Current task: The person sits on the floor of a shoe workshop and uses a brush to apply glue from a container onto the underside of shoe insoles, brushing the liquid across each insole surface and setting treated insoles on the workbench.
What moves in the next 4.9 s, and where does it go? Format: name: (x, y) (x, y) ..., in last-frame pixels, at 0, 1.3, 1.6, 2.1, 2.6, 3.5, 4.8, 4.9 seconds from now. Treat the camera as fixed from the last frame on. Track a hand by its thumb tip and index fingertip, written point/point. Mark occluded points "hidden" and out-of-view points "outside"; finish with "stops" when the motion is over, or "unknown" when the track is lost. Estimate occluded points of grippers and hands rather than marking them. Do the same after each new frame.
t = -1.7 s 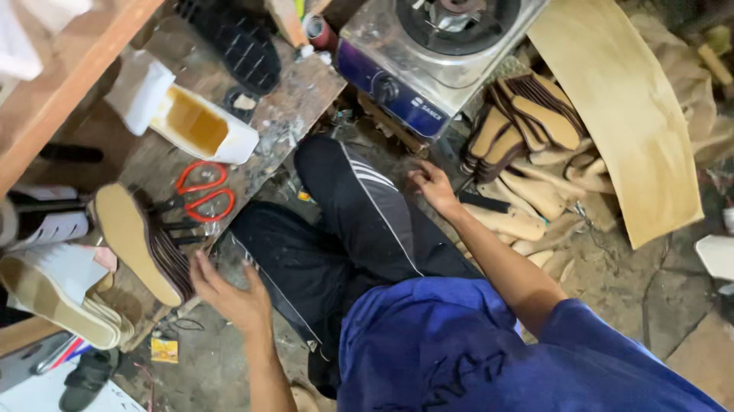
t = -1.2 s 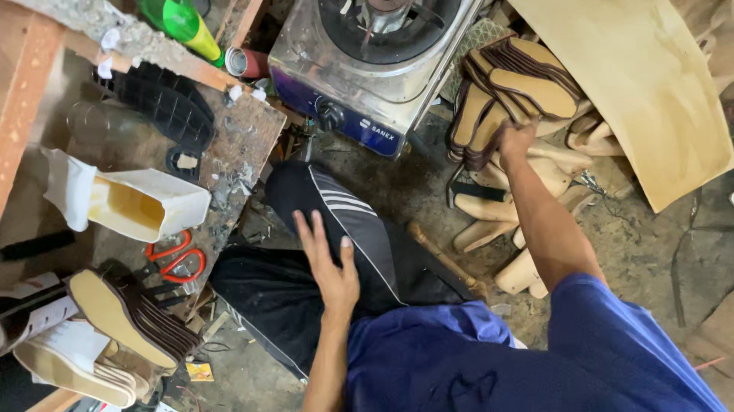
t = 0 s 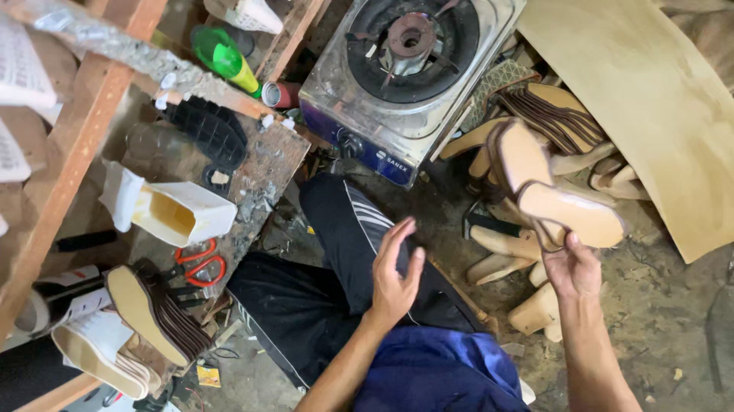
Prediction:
stack of tan insoles with brown edges: (550, 200) (352, 277) (312, 290) (155, 313) (128, 300) (143, 300) stops
left hand: (421, 249)/(412, 220) (369, 348)/(317, 296) (305, 332)/(295, 303) (145, 341)/(109, 339) (135, 319)/(74, 343) (296, 307)/(256, 304) (303, 333)/(278, 318) (308, 331)/(263, 314)
right hand: (568, 232)/(575, 201) (294, 311)/(279, 239) (283, 303)/(270, 242) (324, 272)/(302, 244) (322, 274)/(300, 245) (302, 229)/(290, 174) (273, 343)/(229, 360) (267, 329)/(223, 347)

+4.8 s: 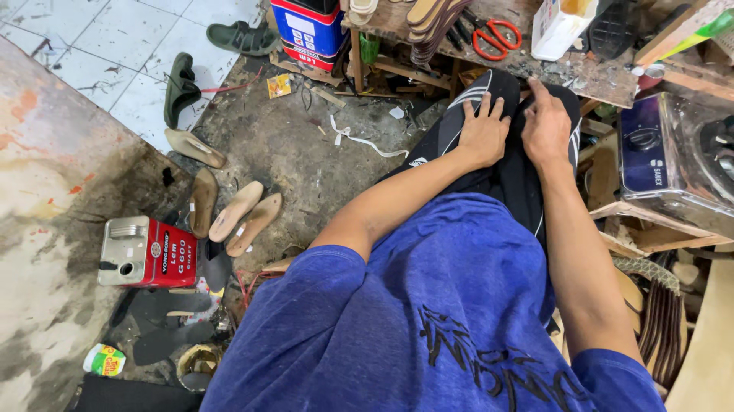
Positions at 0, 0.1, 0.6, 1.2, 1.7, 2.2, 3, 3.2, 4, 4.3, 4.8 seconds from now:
left hand: (510, 133)/(515, 109) (516, 136)/(526, 93) (410, 87)/(403, 75) (393, 39)/(394, 44) (394, 26)/(394, 29) (414, 2)/(412, 4) (409, 20)/(405, 19) (393, 27)/(388, 24) (383, 25)/(373, 19) (379, 23)/(366, 11) (382, 33)/(371, 27)
right hand: (525, 101)/(527, 60) (541, 93)/(544, 53) (578, 103)/(600, 85) (572, 130)/(596, 121) (562, 112)/(584, 99) outside (642, 91)/(709, 63) (561, 154)/(591, 138) (560, 153)/(586, 139) (559, 146)/(583, 132) (557, 146)/(562, 134)

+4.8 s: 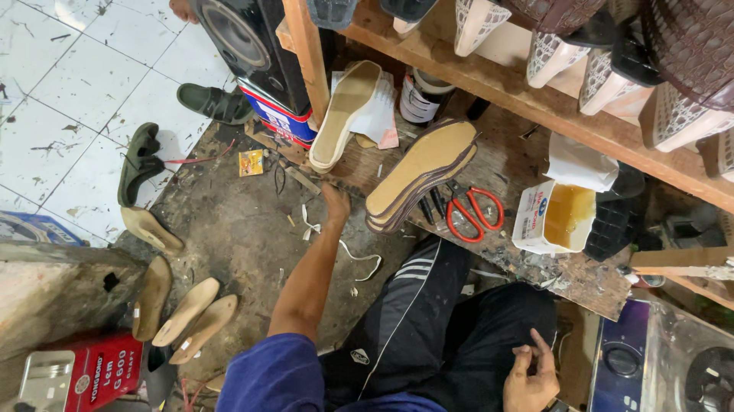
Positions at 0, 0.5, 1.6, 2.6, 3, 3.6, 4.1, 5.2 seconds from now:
glue brush with yellow-tipped handle: hidden (315, 198) (256, 227) (273, 243) (400, 293) (535, 334) (724, 370) outside
left hand: (349, 170)/(338, 159) (314, 183)/(311, 170) (257, 226)/(253, 216) (274, 241)/(264, 231) (392, 288)/(412, 274) (504, 342)/(552, 319) (528, 349)/(557, 339) (496, 353)/(525, 351)
right hand: (527, 346)/(535, 330) (526, 346)/(531, 333) (517, 333)/(522, 317) (494, 313)/(502, 296) (463, 306)/(492, 273) (505, 288)/(513, 273) (715, 339)/outside outside

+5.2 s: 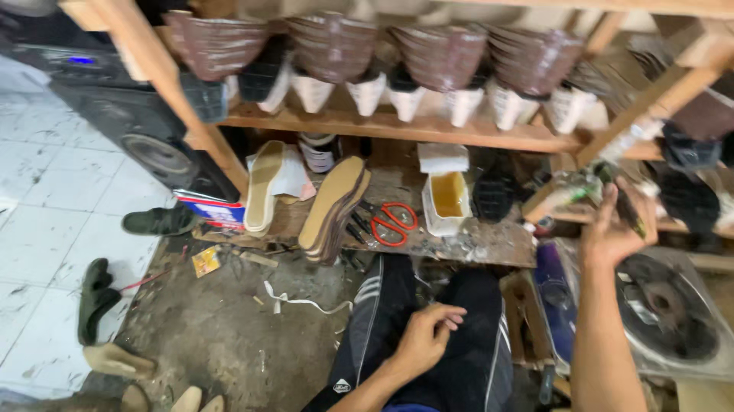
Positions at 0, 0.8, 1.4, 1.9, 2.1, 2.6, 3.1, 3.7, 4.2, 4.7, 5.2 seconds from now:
glue brush with yellow-tipped handle: (622, 200) (619, 200) (618, 200) (617, 220) (616, 230) (630, 211) (651, 218) (586, 230) (574, 228) (566, 247) (508, 252)
left hand: (444, 325)/(462, 311) (435, 312)/(452, 297) (427, 290)/(438, 273) (429, 304)/(443, 286) (427, 303)/(440, 285) (436, 319)/(447, 305) (440, 318)/(451, 303) (440, 319)/(451, 306) (444, 320)/(457, 306) (446, 321)/(459, 306) (467, 294)/(479, 279)
right hand: (609, 191)/(613, 190) (623, 192)/(625, 191) (602, 195)/(610, 189) (597, 212)/(607, 203) (595, 214)/(606, 207) (619, 203)/(633, 193) (638, 202)/(644, 196) (582, 215)/(593, 209) (569, 219)/(578, 210) (568, 243)/(554, 223) (525, 264)/(502, 232)

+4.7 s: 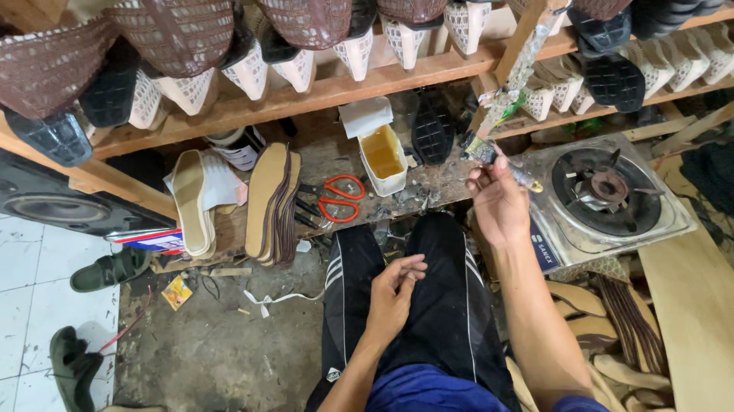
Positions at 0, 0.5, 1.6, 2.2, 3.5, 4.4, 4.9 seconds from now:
single tan insole with brown edge: hidden hidden hidden hidden (291, 208) (354, 273) (325, 277)
glue brush with yellow-tipped handle: (505, 167) (448, 192) (348, 189) (391, 221) (455, 199) (416, 211) (460, 162)
left hand: (413, 275)/(422, 257) (420, 246)/(428, 227) (346, 211)/(348, 192) (393, 232)/(398, 220) (310, 245)/(276, 215) (361, 297)/(354, 259) (301, 295)/(320, 246)
right hand: (506, 162)/(489, 146) (465, 199)/(438, 172) (440, 235)/(441, 216) (400, 241)/(401, 217) (449, 204)/(451, 181) (385, 244)/(425, 192) (451, 166)/(452, 147)

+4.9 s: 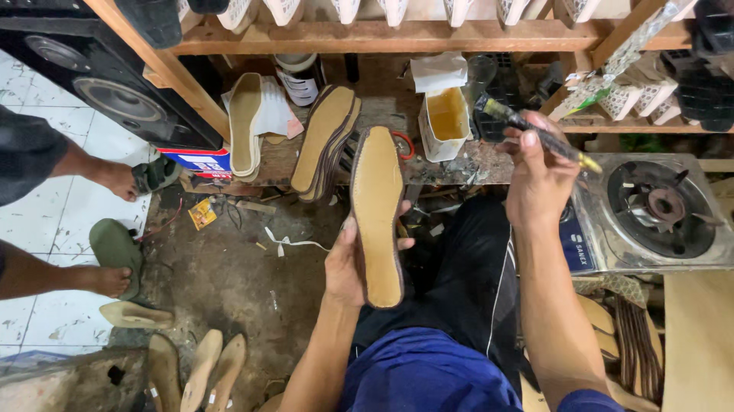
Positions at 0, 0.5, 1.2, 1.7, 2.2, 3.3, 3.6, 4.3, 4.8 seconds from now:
single tan insole with brown edge: (378, 215) (358, 222) (356, 231) (374, 214) (363, 231) (392, 216) (405, 216) (390, 198) (383, 201)
glue brush with yellow-tipped handle: (539, 134) (508, 106) (521, 113) (509, 130) (476, 113) (512, 163) (478, 170) (440, 248) (426, 290)
left hand: (355, 225)/(377, 187) (327, 220)/(362, 184) (334, 221)/(348, 211) (344, 202)/(372, 176) (336, 217)/(354, 187) (369, 205)/(382, 171) (384, 206)/(401, 168) (354, 187)/(380, 157) (366, 192)/(370, 156)
right hand: (530, 135)/(534, 117) (511, 106)/(517, 89) (515, 109)/(519, 97) (492, 138)/(504, 110) (464, 121)/(473, 112) (466, 169)/(470, 161) (447, 170)/(449, 160) (417, 250)/(413, 237) (400, 288)/(395, 269)

